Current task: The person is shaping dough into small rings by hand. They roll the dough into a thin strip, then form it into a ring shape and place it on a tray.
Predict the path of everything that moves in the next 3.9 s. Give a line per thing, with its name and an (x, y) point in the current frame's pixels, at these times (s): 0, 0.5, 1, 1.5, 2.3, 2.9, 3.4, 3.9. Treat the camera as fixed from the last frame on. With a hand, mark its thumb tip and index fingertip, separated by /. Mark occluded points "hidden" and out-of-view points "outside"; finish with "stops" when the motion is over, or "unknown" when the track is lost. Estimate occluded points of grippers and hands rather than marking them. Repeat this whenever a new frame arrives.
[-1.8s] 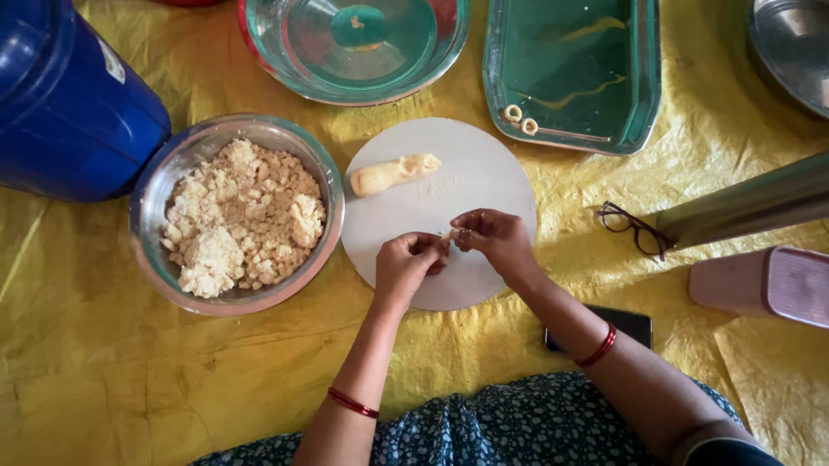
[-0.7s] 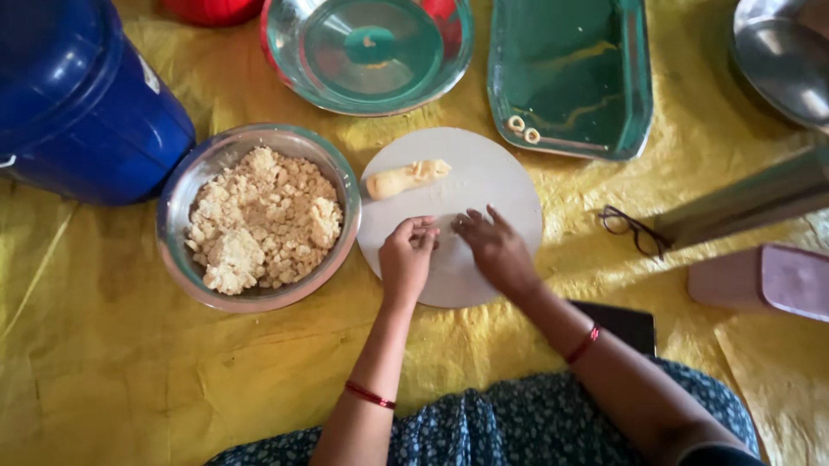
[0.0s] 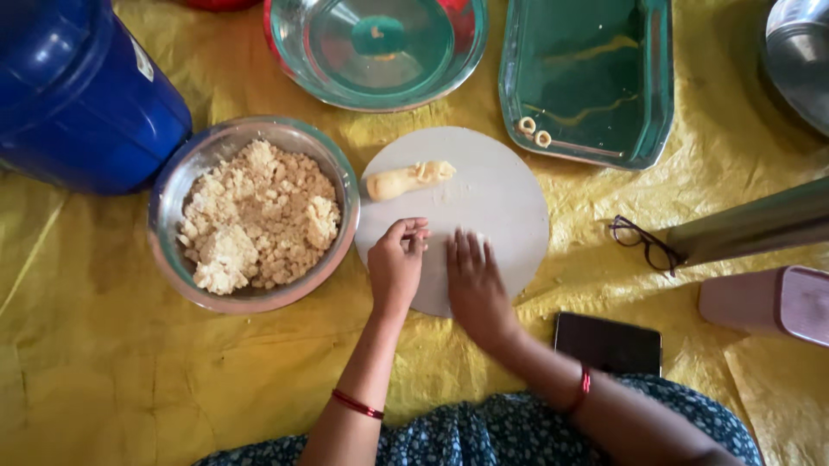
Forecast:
left hand: (420, 232)/(423, 224) (447, 257)/(449, 230) (476, 269)/(450, 220) (478, 261)/(444, 210) (469, 276)/(450, 234) (472, 286)/(441, 226) (475, 290)/(434, 227) (460, 294)/(432, 239)
right hand: (460, 276)/(454, 234) (510, 262)/(477, 216) (462, 265)/(459, 224) (474, 259)/(475, 217) (483, 276)/(463, 237) (480, 269)/(474, 226) (493, 268)/(482, 231) (454, 294)/(452, 240)

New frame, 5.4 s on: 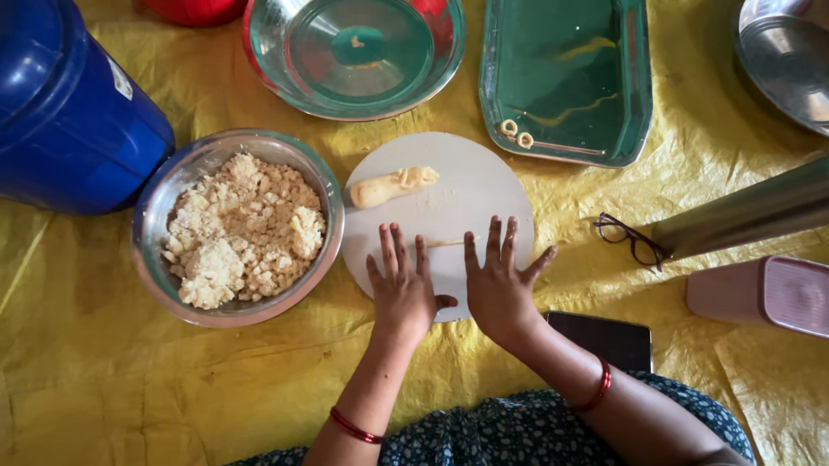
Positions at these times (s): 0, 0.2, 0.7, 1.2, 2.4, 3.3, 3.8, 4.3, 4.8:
thin dough strip: (446, 242) (444, 240) (447, 246) (443, 255) (433, 262) (438, 246) (437, 251) (432, 235) (435, 241)
left hand: (458, 301)/(415, 238) (457, 292)/(422, 223) (411, 276)/(391, 234) (373, 252)/(381, 217) (377, 254)/(379, 218) (387, 256)/(382, 210) stops
right hand: (475, 279)/(468, 235) (480, 267)/(466, 226) (465, 273)/(437, 235) (452, 279)/(436, 247) (451, 291)/(423, 252) (450, 292)/(431, 244) (401, 316)/(429, 247) (418, 291)/(451, 226) (429, 300)/(460, 234)

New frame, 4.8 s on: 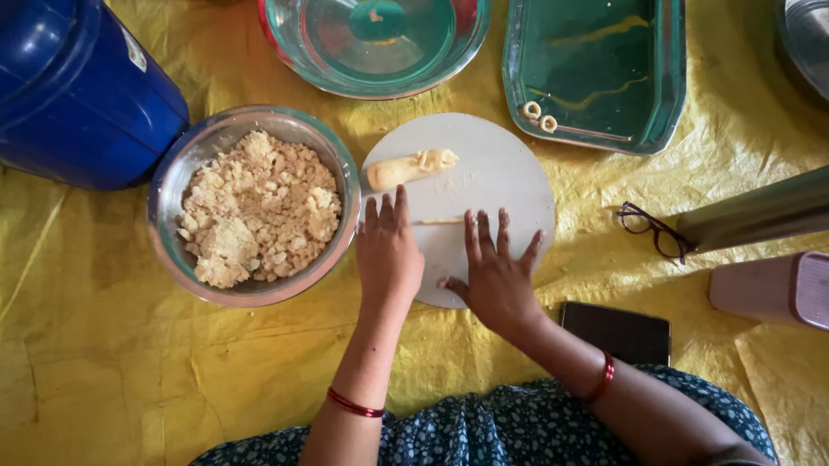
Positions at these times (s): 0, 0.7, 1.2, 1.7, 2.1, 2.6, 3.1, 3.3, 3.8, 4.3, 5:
thin dough strip: (451, 221) (452, 210) (450, 215) (450, 224) (450, 218) (452, 218) (449, 223) (449, 236) (454, 243) (454, 237) (479, 230)
left hand: (399, 236)/(395, 187) (402, 233)/(397, 188) (403, 235)/(397, 192) (383, 241)/(376, 206) (385, 231)/(385, 192) (382, 231)/(380, 191) (392, 225)/(383, 193) (395, 232)/(382, 191) (385, 229)/(383, 192) (385, 229)/(382, 191) (449, 266)/(452, 222)
right hand: (443, 281)/(477, 215) (447, 260)/(483, 194) (439, 264)/(470, 197) (414, 280)/(435, 216) (409, 277)/(434, 213) (413, 271)/(430, 213) (398, 297)/(411, 227) (401, 308)/(413, 239) (411, 328)/(441, 253) (414, 305)/(440, 231) (497, 270)/(465, 224)

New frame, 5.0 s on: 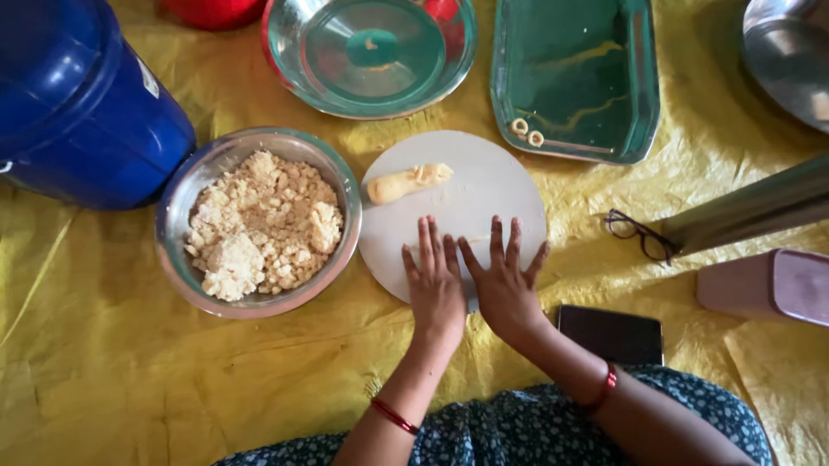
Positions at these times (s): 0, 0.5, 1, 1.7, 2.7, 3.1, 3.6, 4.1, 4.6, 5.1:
thin dough strip: (471, 239) (447, 238) (443, 240) (447, 236) (437, 245) (441, 244) (438, 246) (445, 249) stops
left hand: (444, 275)/(445, 232) (406, 268)/(429, 217) (399, 288)/(418, 228) (413, 263)/(412, 218) (419, 292)/(410, 243) (417, 293)/(410, 244) (401, 281)/(403, 230) (401, 257)/(392, 229) (434, 254)/(433, 250) (440, 246)/(435, 247)
right hand: (490, 277)/(458, 235) (482, 268)/(460, 228) (488, 267)/(470, 225) (489, 258)/(477, 218) (458, 277)/(440, 238) (455, 283)/(428, 241) (448, 282)/(423, 243) (504, 233)/(488, 213) (452, 254)/(451, 246) (453, 250)/(455, 244)

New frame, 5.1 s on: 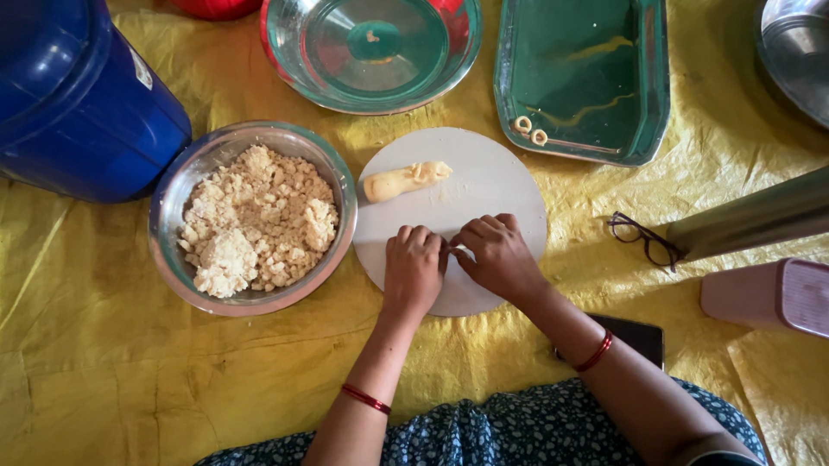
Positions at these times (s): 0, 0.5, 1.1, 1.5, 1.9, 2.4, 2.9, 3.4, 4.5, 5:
small dough ring: hidden (426, 235) (435, 241) (444, 242) (443, 246) (446, 255) stops
left hand: (443, 247)/(438, 248) (409, 221)/(416, 218) (415, 226)/(422, 222) (434, 237)/(433, 224) (435, 235)/(440, 234) (436, 248)/(437, 230) (435, 252)/(434, 232) (440, 250)/(433, 227) (438, 245)/(428, 226) (438, 242)/(441, 239)
right hand: (456, 251)/(458, 245) (457, 245)/(452, 227) (452, 252)/(447, 239) (460, 242)/(455, 230) (456, 246)/(454, 235) (454, 248)/(455, 224) (453, 248)/(455, 222) (455, 246)/(450, 218) (456, 253)/(453, 230) (457, 250)/(456, 229)

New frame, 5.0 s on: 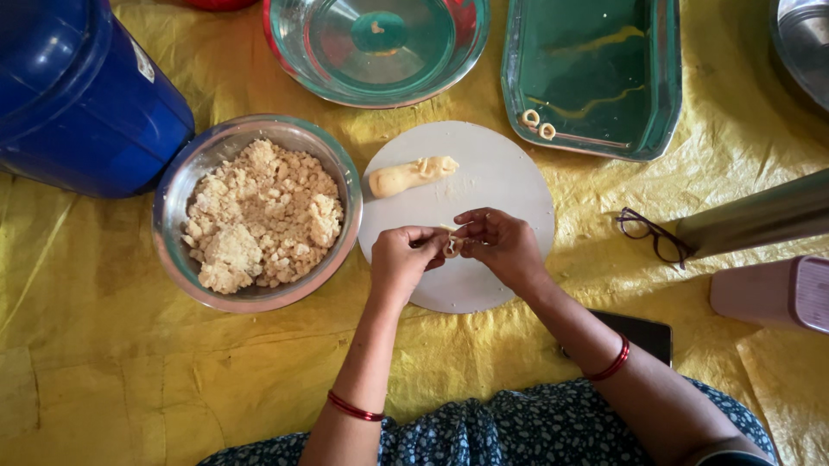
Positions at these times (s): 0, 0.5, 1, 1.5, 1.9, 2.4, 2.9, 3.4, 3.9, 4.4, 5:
thin dough strip: (448, 229) (448, 229) (448, 229) (448, 229) (448, 229) (448, 229) (448, 229) (448, 229) (448, 229) (471, 236) (455, 234)
small dough ring: (451, 247) (535, 160) (529, 97) (523, 97) stops
left hand: (443, 237)/(446, 233) (434, 233)/(437, 227) (434, 226)/(438, 216) (435, 226)/(439, 218) (434, 226)/(438, 218) (434, 226)/(438, 217) (433, 228)/(437, 219) (426, 222)/(430, 215) (430, 240)/(433, 238) (451, 242)/(459, 245) (444, 230)/(446, 222)
right hand: (463, 244)/(461, 223) (543, 157)/(549, 139) (532, 84)/(522, 79) (541, 84)/(527, 82) (542, 105)/(533, 102) (550, 115)/(547, 111) (539, 87)/(525, 81) (545, 81)/(528, 77) (504, 238)/(501, 231) (489, 237)/(492, 231) (472, 246)/(468, 234)

